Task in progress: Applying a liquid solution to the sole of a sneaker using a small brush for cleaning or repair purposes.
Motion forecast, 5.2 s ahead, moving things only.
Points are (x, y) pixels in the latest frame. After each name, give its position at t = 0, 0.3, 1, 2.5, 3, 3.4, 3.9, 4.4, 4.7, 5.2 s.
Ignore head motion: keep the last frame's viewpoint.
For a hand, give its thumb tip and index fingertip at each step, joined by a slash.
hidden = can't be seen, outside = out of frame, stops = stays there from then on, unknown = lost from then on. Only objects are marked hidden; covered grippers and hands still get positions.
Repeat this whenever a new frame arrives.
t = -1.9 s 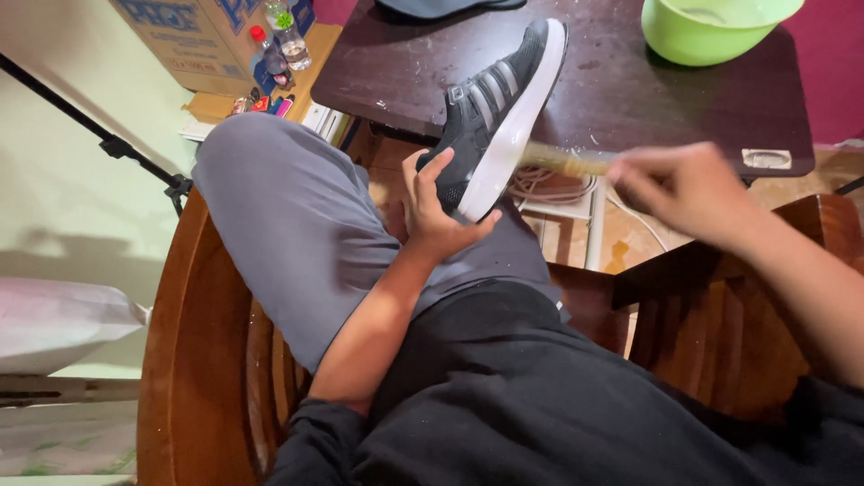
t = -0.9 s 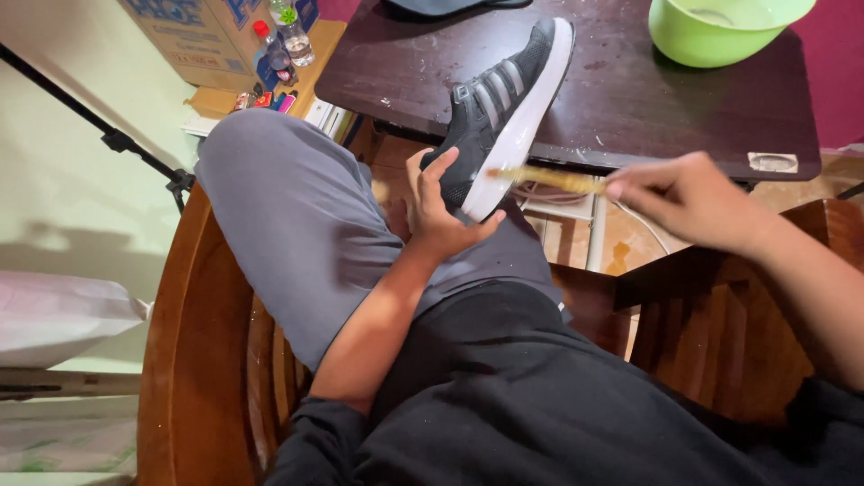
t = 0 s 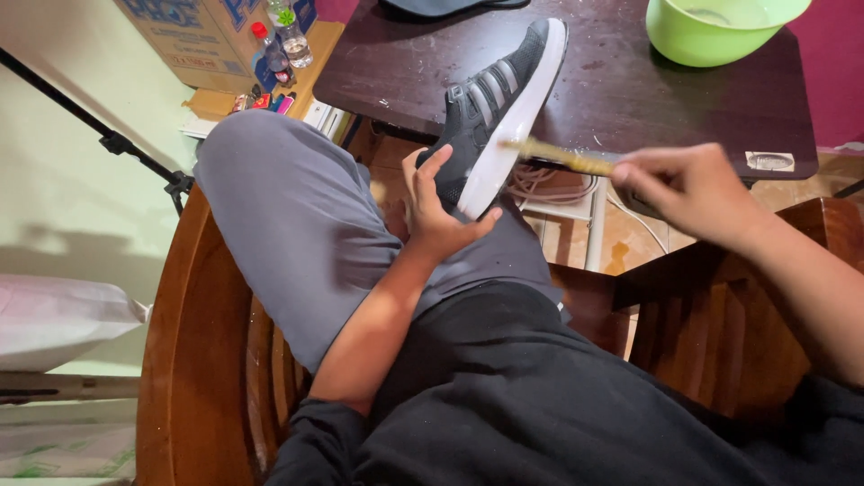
black sneaker with white sole: (497, 117) (496, 120) (511, 126) (507, 131) (508, 132) (509, 131) (503, 131) stops
yellow toothbrush: (575, 161) (566, 164) (619, 143) (629, 107) (632, 114) (615, 136) (613, 141) (599, 145) (603, 144) (579, 165)
left hand: (497, 211)/(446, 151) (503, 210)/(458, 156) (481, 217)/(472, 159) (467, 224)/(465, 165) (467, 226)/(466, 165) (467, 225)/(465, 165) (487, 220)/(462, 162) stops
right hand: (615, 178)/(610, 177) (608, 183)/(599, 182) (662, 162)/(654, 161) (657, 152)/(645, 158) (660, 152)/(654, 165) (650, 166)/(641, 173) (642, 170)/(644, 180) (637, 164)/(637, 178) (635, 166)/(632, 177) (616, 175)/(635, 189)

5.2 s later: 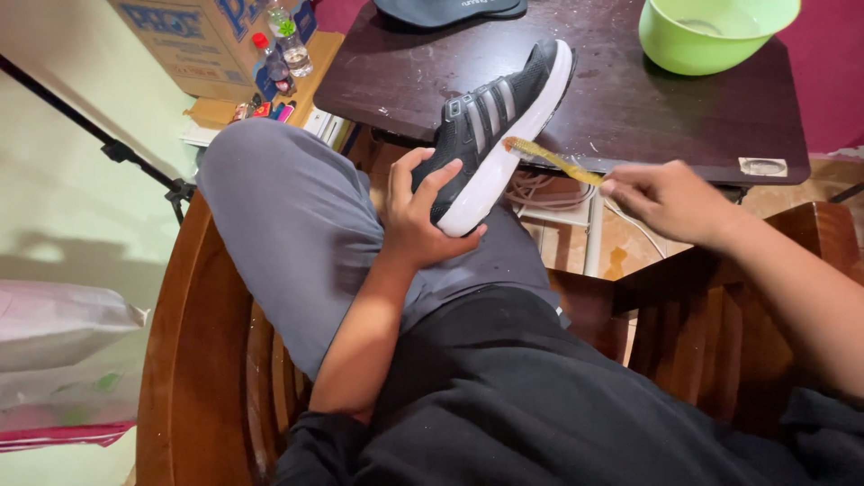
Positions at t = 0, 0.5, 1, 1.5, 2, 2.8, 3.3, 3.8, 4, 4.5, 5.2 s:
black sneaker with white sole: (498, 134) (495, 133) (499, 134) (501, 133) (502, 132) (502, 134) (504, 133) (503, 133) (500, 133) (426, 115) (415, 112)
yellow toothbrush: (574, 170) (576, 173) (600, 146) (615, 121) (619, 118) (611, 126) (598, 151) (560, 200) (596, 160) (512, 9) (505, 170)
left hand: (485, 220)/(456, 165) (482, 219)/(454, 165) (485, 220)/(457, 166) (487, 220)/(460, 168) (487, 220)/(460, 166) (487, 221)/(461, 168) (487, 221)/(461, 168) (490, 223)/(462, 169) (492, 221)/(458, 165) (459, 180)/(398, 144) (472, 202)/(414, 144)
right hand: (611, 179)/(630, 193) (616, 180)/(611, 186) (629, 171)/(624, 179) (637, 160)/(631, 166) (642, 159)/(631, 159) (644, 163)/(633, 164) (624, 176)/(623, 187) (601, 207)/(601, 212) (637, 169)/(636, 163) (563, 28)/(585, 43) (535, 205)/(498, 174)

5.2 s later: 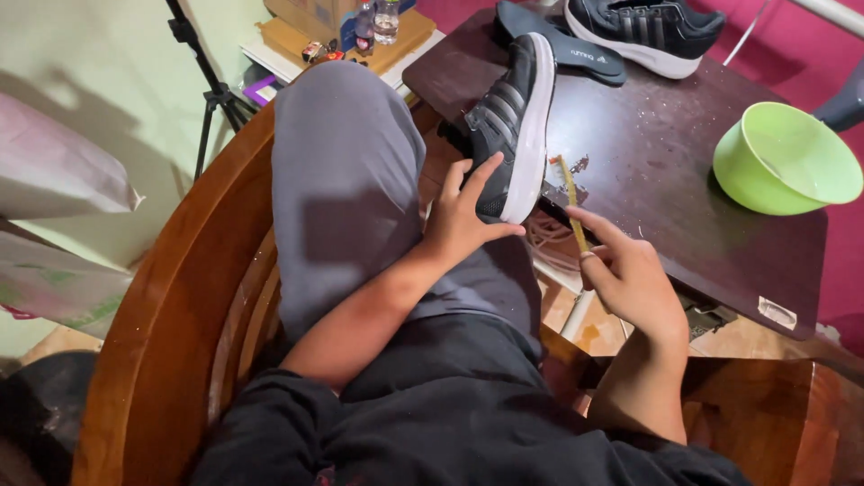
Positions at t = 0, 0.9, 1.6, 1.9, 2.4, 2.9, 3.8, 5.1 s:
black sneaker with white sole: (513, 130) (515, 132) (527, 134) (536, 131) stops
yellow toothbrush: (575, 219) (655, 210) (658, 186) (619, 163) (613, 175) (613, 177) (618, 161) (612, 157)
left hand: (523, 232)/(498, 158) (527, 239)/(504, 166) (526, 240)/(515, 177) (522, 243)/(520, 180) (526, 229)/(522, 180) (524, 206)/(521, 178) stops
right hand: (589, 262)/(566, 219) (706, 206)/(654, 208) (685, 170)/(672, 184) (656, 151)/(631, 157) (647, 156)/(627, 163) (659, 155)/(628, 165) (657, 152)/(625, 164) (636, 151)/(617, 150)

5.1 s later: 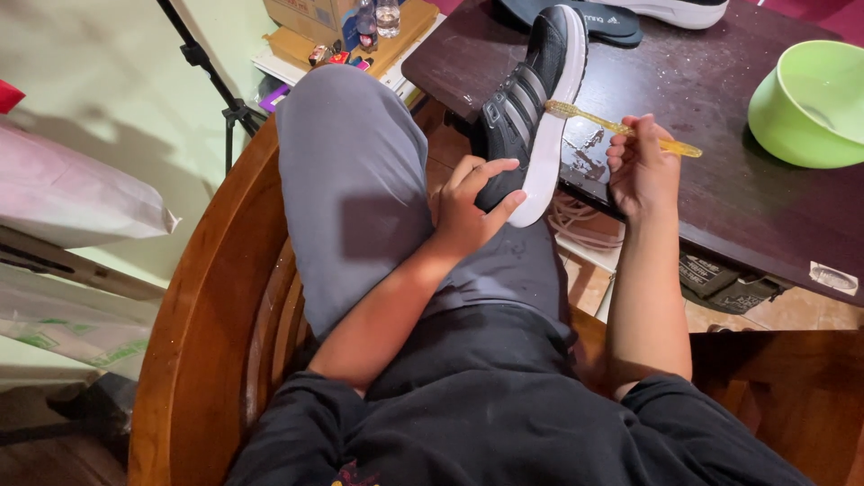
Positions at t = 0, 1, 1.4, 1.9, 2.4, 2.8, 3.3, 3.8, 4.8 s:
yellow toothbrush: (622, 130) (625, 27) (643, 26) (646, 37) (643, 48) (644, 43) (658, 36) (644, 37) (716, 43)
left hand: (525, 192)/(517, 165) (525, 201)/(517, 178) (525, 203)/(516, 179) (524, 203)/(516, 177) (522, 201)/(514, 176) (522, 201)/(515, 175) (520, 200)/(514, 174) (522, 201)/(515, 176) (520, 206)/(519, 183)
right hand: (648, 119)/(628, 121) (659, 34)/(657, 35) (658, 21)/(657, 35) (661, 32)/(666, 49) (654, 33)/(667, 39) (664, 29)/(677, 33) (669, 20)/(668, 36) (664, 23)/(656, 34) (656, 21)/(656, 33)

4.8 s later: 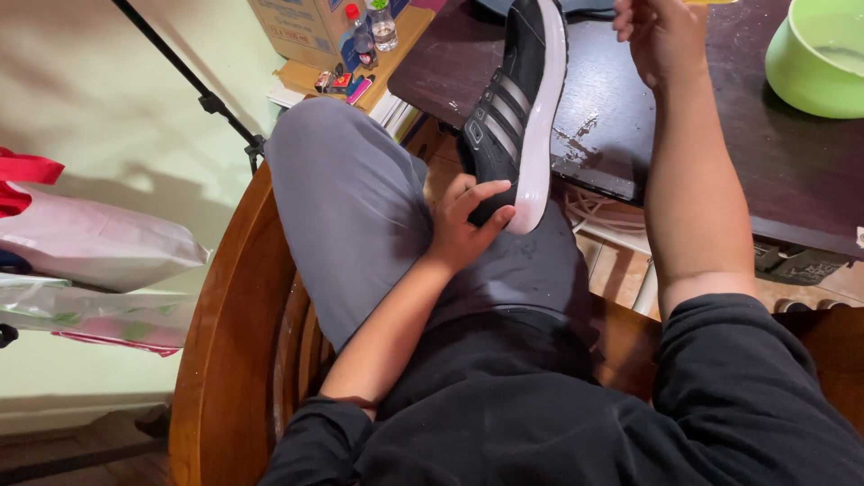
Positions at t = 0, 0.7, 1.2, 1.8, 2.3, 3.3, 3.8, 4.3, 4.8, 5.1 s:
yellow toothbrush: (705, 3) (628, 12) (621, 31) (603, 60) (595, 60) (580, 99) (589, 90) (558, 146) (553, 160) (561, 155)
right hand: outside/(636, 4) (632, 4)/(626, 22) (623, 20)/(625, 37) (599, 44)/(602, 62) (574, 56)/(588, 70) (563, 95)/(574, 107) (559, 109)/(572, 124) (545, 158)/(546, 161) (541, 168)/(535, 175) (543, 171)/(546, 179)

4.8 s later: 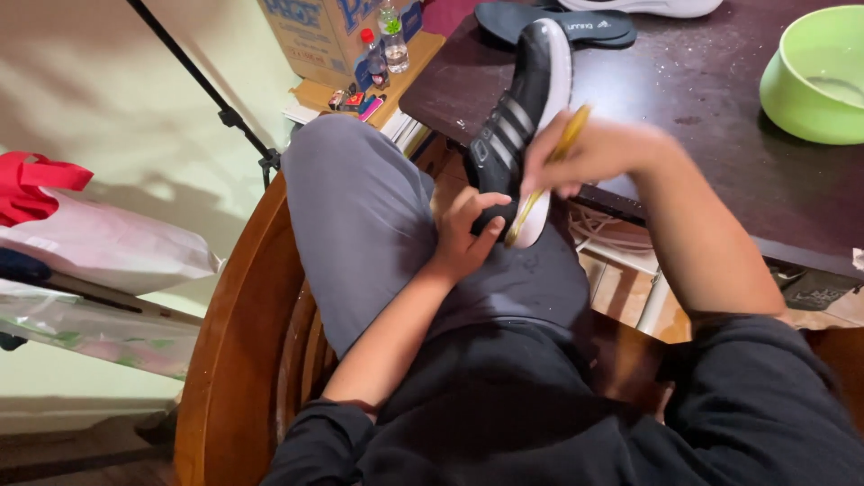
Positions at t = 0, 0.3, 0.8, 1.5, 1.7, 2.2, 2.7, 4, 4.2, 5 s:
black sneaker with white sole: (518, 130) (518, 134) (515, 135) (511, 140) (514, 140) (514, 138) (516, 140) (482, 140) stops
yellow toothbrush: (548, 174) (555, 169) (540, 209) (609, 132) (597, 158) (602, 186) (600, 187) (607, 176) (611, 159) (581, 149)
left hand: (499, 219)/(508, 199) (499, 215)/(506, 199) (498, 216)/(508, 198) (494, 217)/(503, 201) (495, 217)/(504, 202) (496, 219)/(505, 203) (498, 222)/(507, 204) (460, 193)/(464, 173) (464, 193)/(466, 173) (456, 187)/(456, 168)
right hand: (536, 182)/(531, 188) (538, 184)/(541, 191) (521, 215)/(527, 220) (586, 131)/(590, 148) (583, 147)/(591, 165) (604, 164)/(604, 179) (606, 160)/(603, 178) (618, 156)/(614, 168) (625, 151)/(614, 159) (587, 141)/(576, 149)

